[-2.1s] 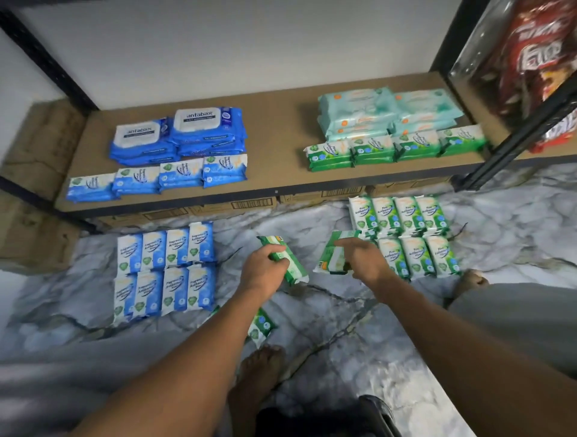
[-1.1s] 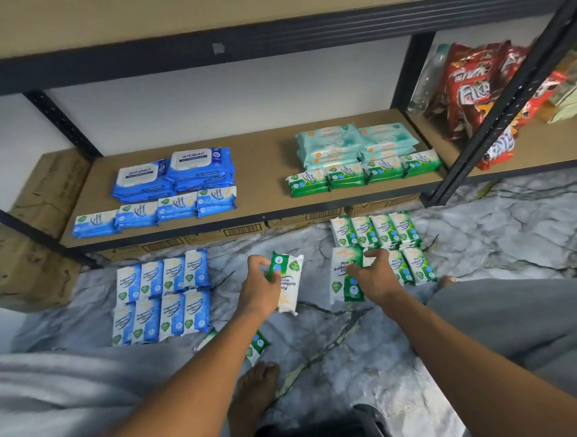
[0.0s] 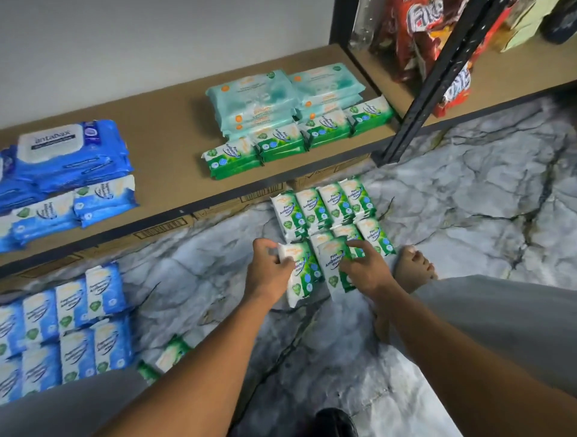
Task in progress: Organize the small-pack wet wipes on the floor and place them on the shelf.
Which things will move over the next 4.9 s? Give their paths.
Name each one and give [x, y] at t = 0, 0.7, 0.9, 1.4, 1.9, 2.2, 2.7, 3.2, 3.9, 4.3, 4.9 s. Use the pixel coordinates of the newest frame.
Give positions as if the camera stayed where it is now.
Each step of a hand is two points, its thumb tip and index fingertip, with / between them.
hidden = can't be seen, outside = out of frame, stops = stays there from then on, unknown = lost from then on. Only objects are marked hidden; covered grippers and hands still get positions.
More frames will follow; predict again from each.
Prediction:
small green wipes pack: [300, 270] [304, 256] stops
small green wipes pack: [334, 265] [325, 250] stops
small green wipes pack: [149, 372] [149, 372] [149, 372] [149, 372] [149, 372] [149, 372] [156, 376] [208, 290] [347, 245] [359, 236] [362, 235]
small green wipes pack: [174, 354] [174, 354] [174, 354] [174, 354] [174, 354] [174, 354] [182, 359] [247, 282] [373, 238] [375, 231] [377, 227]
left hand: [292, 259]/[277, 246] [308, 264]/[293, 246] [306, 264]/[292, 245] [255, 268]/[243, 259] [122, 380]/[110, 381] [135, 402]/[115, 411] [159, 382]/[134, 381] [207, 291]/[205, 280] [346, 244]/[345, 236] [359, 241]/[355, 234] [361, 236]/[347, 228]
right hand: [341, 265]/[344, 249] [336, 253]/[333, 233] [334, 256]/[332, 235] [289, 256]/[294, 241] [191, 341]/[196, 322] [181, 367]/[191, 337] [189, 363]/[197, 329] [256, 283]/[260, 255] [386, 242]/[375, 232] [387, 240]/[376, 230] [384, 237]/[382, 224]

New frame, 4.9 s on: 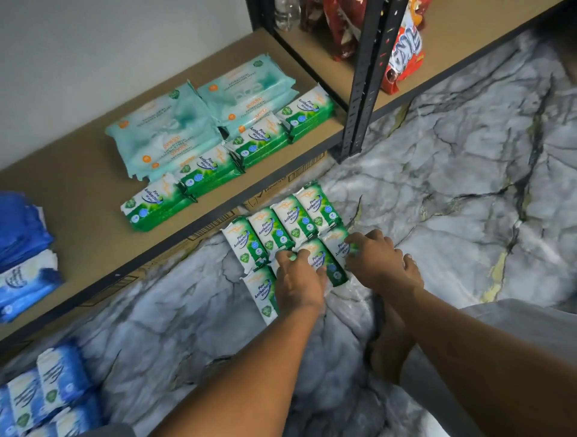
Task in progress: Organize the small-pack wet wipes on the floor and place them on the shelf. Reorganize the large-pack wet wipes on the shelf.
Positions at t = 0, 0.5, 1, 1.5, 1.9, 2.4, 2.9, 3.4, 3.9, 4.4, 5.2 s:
small green wipes pack: [322, 262] [306, 313] hidden hidden hidden hidden hidden hidden hidden hidden hidden
stack of three large blue Antabax packs: [20, 227] [20, 227] [20, 227] [20, 227] [20, 227] [20, 227] [20, 227] [20, 227] [20, 227] [20, 227] [25, 211]
left hand: [322, 263]/[307, 253] [206, 286]/[197, 272] outside outside outside outside outside outside outside outside outside
right hand: [350, 255]/[347, 239] [255, 272]/[263, 244] outside/[14, 326] outside outside outside outside outside outside outside outside/[15, 212]

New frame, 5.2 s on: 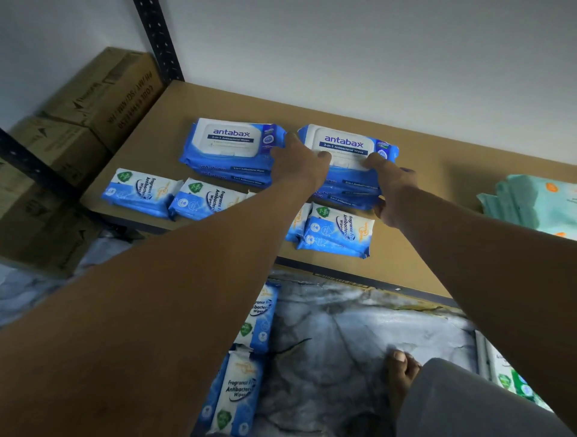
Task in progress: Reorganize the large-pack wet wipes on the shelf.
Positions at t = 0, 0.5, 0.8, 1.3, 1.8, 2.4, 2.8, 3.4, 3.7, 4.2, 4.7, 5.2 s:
stack of three large blue Antabax packs: [347, 162] [364, 165] [378, 122] [287, 126] hidden hidden hidden outside outside outside outside outside
left hand: [324, 150]/[292, 138] [347, 150]/[303, 149] [355, 101]/[316, 111] [135, 30]/[46, 85] unknown
right hand: [362, 161]/[382, 171] [382, 151]/[395, 161] [415, 89]/[425, 107] outside/[504, 5] unknown

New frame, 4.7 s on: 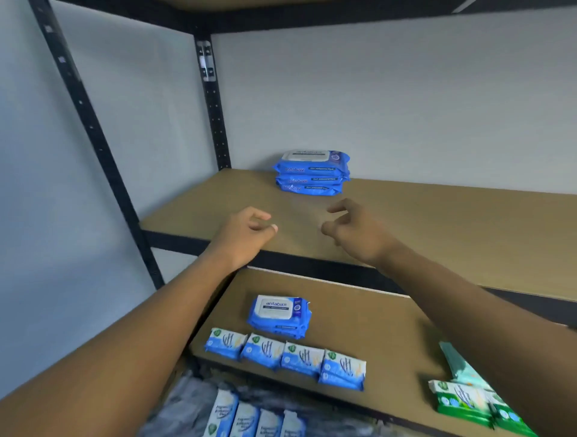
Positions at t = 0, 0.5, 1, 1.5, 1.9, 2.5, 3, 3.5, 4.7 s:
stack of two large blue Antabax packs: [280, 314] [280, 314] [280, 314] [278, 315] [283, 312] [272, 319] [245, 296] [361, 231] [386, 190]
left hand: [275, 227]/[271, 219] [239, 323]/[232, 317] [248, 322]/[247, 327] [262, 312]/[254, 307] [270, 313]/[260, 302] [255, 324]/[242, 311] [219, 295]/[195, 281] [338, 231]/[324, 220] [360, 196]/[359, 176]
right hand: [321, 224]/[327, 213] [294, 320]/[297, 322] [295, 319]/[300, 321] [292, 316]/[303, 314] [295, 317]/[306, 311] [294, 325]/[307, 314] [286, 299]/[298, 287] [405, 226]/[415, 207] [411, 203]/[417, 186]

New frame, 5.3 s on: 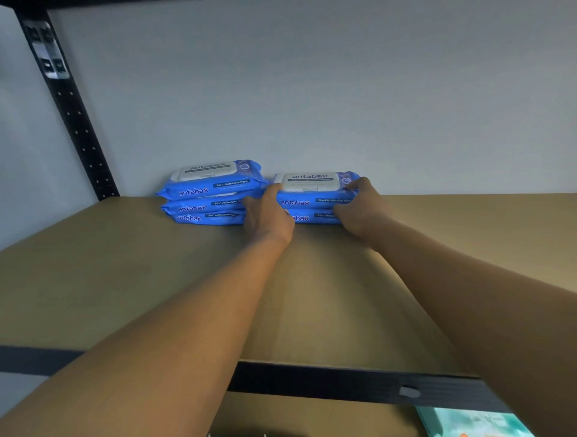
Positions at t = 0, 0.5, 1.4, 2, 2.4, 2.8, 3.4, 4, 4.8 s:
left hand: [281, 207]/[279, 182] [269, 200]/[257, 175] [235, 209]/[224, 177] [143, 430]/[132, 366] outside outside outside outside/[244, 435] outside
right hand: [340, 209]/[346, 189] [332, 209]/[341, 177] [306, 211]/[309, 180] outside/[191, 406] outside outside outside outside/[314, 434] outside

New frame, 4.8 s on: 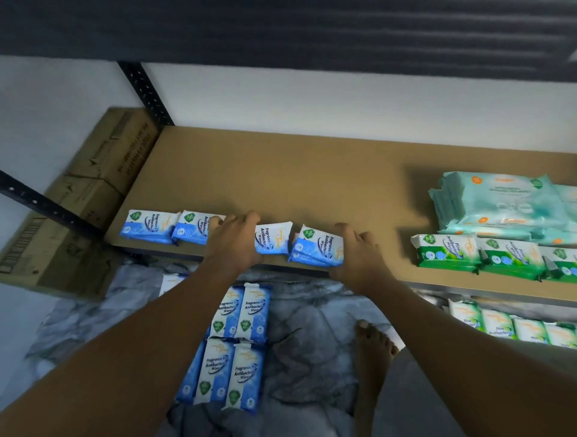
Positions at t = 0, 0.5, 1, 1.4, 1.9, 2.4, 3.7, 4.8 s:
pair of small blue wipes packs: [266, 238] [226, 183] outside outside outside outside outside outside
pair of small blue wipes packs: [317, 247] [329, 204] outside outside outside outside outside outside
left hand: [258, 255]/[257, 222] [219, 227]/[185, 161] unknown
right hand: [332, 267]/[336, 229] [348, 254]/[368, 203] unknown

